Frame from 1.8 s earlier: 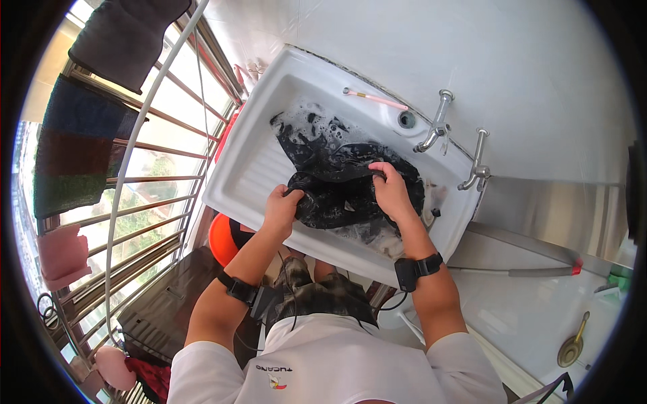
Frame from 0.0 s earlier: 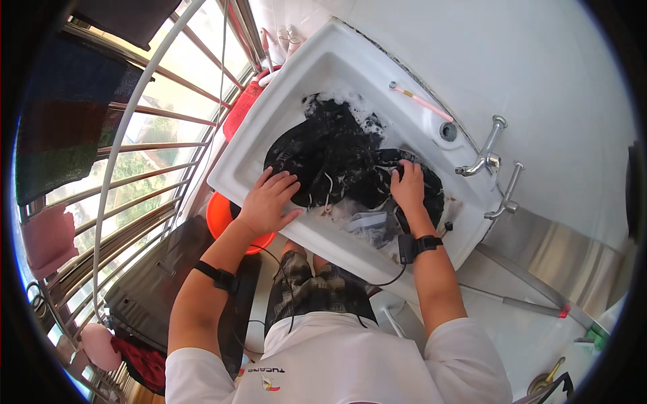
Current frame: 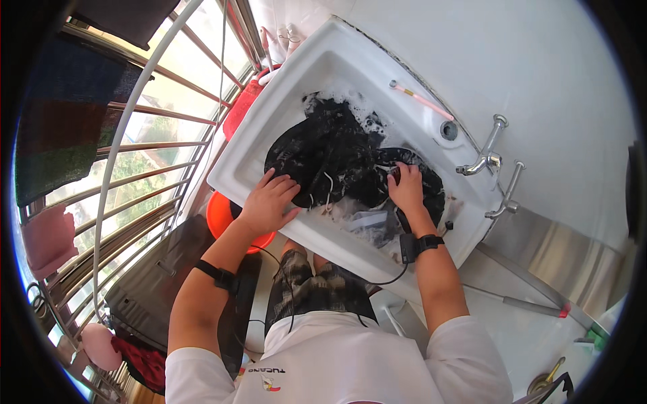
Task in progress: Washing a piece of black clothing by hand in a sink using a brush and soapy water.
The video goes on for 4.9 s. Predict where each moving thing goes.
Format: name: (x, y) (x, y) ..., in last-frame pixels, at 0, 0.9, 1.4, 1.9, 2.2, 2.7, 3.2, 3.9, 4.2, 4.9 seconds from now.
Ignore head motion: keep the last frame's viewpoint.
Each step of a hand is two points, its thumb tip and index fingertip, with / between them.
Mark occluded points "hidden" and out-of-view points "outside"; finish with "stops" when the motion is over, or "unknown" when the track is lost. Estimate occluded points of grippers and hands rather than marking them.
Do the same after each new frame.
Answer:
black drawstring pants: (339, 157) (349, 158) (324, 161) (329, 158) (345, 158) (350, 162) (346, 159) (388, 176) (389, 182) (412, 214)
brown wooden scrub brush: (396, 174) (311, 143) (323, 105) (343, 114) (388, 146) (332, 126) (363, 140) hidden hidden (404, 253)
left hand: (298, 205)/(296, 186) (291, 204)/(285, 197) (289, 201)/(288, 194) (279, 202)/(280, 195) (282, 197)/(288, 182) (276, 196)/(282, 179) (276, 189)/(276, 176) (345, 209)/(349, 208) (365, 254)/(373, 254) (391, 166)/(402, 147)
right hand: (393, 175)/(401, 160) (311, 159)/(313, 134) (319, 124)/(326, 103) (339, 129)/(350, 108) (377, 152)/(391, 141) (326, 139)/(336, 121) (359, 150)/(369, 132) (368, 198)/(371, 189) (356, 210)/(365, 189) (443, 227)/(453, 194)

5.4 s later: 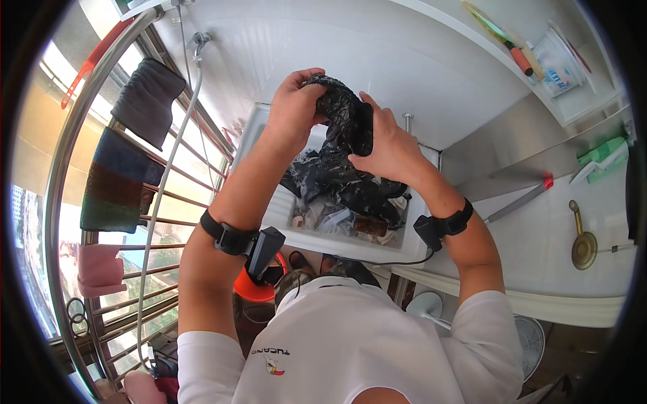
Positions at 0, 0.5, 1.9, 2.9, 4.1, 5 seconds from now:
black drawstring pants: (342, 141) (347, 166) (336, 190) (353, 121) (347, 182) (406, 101)
left hand: (323, 88)/(326, 77) (347, 111)/(338, 96) (333, 168)/(337, 162) (257, 86)/(265, 75) (320, 151)/(330, 136) unknown
right hand: (349, 157)/(364, 106) (350, 144)/(354, 124) (337, 186)/(339, 165) (463, 77)/(467, 75) (386, 173)/(384, 163) unknown

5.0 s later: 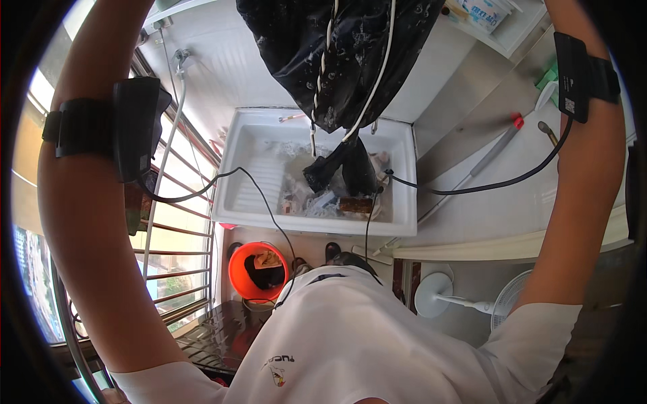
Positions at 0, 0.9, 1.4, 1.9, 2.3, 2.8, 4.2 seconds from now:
black drawstring pants: (339, 61) (316, 73) (305, 79) (274, 168) (278, 179) stops
brown wooden scrub brush: (356, 205) (356, 205) (356, 205) (356, 205) (351, 206) (335, 178) (301, 158)

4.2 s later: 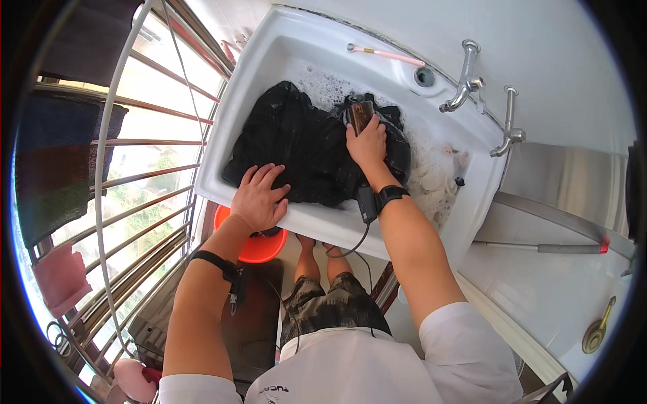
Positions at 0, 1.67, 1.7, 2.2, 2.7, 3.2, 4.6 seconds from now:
black drawstring pants: (308, 143) (303, 145) (301, 145) (296, 150) (316, 138) (310, 144) (319, 134)
brown wooden scrub brush: (361, 116) (292, 86) (295, 82) (307, 86) (271, 146) (271, 102) (255, 160)
right hand: (349, 127)/(375, 116) (287, 113)/(289, 86) (290, 100)/(295, 76) (303, 99)/(314, 76) (278, 166)/(268, 142) (277, 116)/(275, 97) (265, 181)/(251, 161)

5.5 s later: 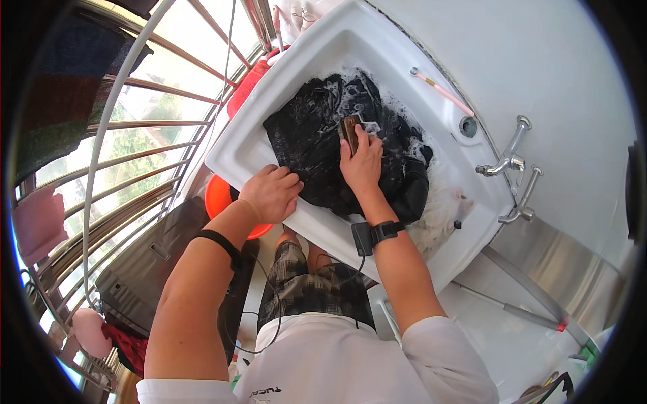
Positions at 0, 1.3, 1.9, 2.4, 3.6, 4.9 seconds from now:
black drawstring pants: (334, 146) (332, 142) (355, 138) (357, 143) (350, 139) (346, 143)
brown wooden scrub brush: (351, 133) (365, 145) (318, 140) (305, 119) (308, 143) (375, 159)
left hand: (290, 200)/(298, 187) (280, 192)/(292, 168) (285, 193)/(286, 183) (283, 194)/(299, 174) (286, 196)/(291, 184) (286, 195)/(287, 187)
right hand: (336, 147)/(350, 129) (353, 154)/(375, 138) (311, 157)/(319, 133) (290, 136)/(305, 114) (303, 164)/(308, 139) (364, 172)/(380, 154)

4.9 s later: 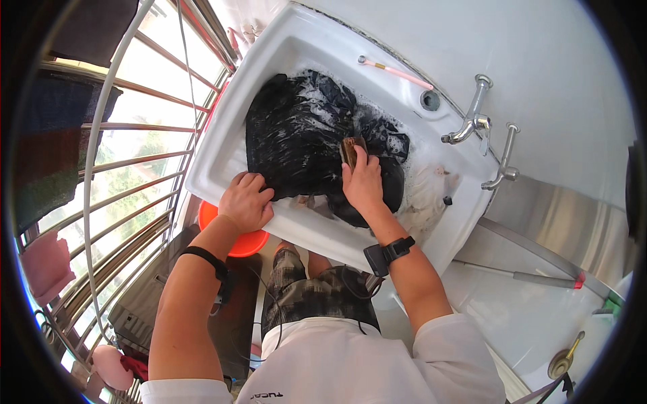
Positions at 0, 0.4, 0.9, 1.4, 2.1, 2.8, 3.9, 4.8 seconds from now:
black drawstring pants: (318, 141) (329, 137) (330, 140) (319, 144) (312, 151) (343, 159) (343, 163) (358, 159)
brown wooden scrub brush: (353, 151) (306, 122) (305, 168) (343, 143) (333, 134) (415, 203) (424, 224) (426, 234)
left hand: (270, 202)/(270, 194) (267, 205)/(265, 198) (274, 187)/(274, 170) (281, 174)/(282, 169) (259, 170)/(258, 167) (259, 159)/(264, 153) (224, 176)/(223, 153) (287, 181)/(294, 155)
right hand: (344, 167)/(357, 146) (296, 140)/(307, 118) (305, 186)/(309, 159) (330, 157)/(349, 139) (323, 149)/(338, 132) (408, 213)/(417, 197) (416, 237)/(428, 225) (384, 184)/(386, 169)

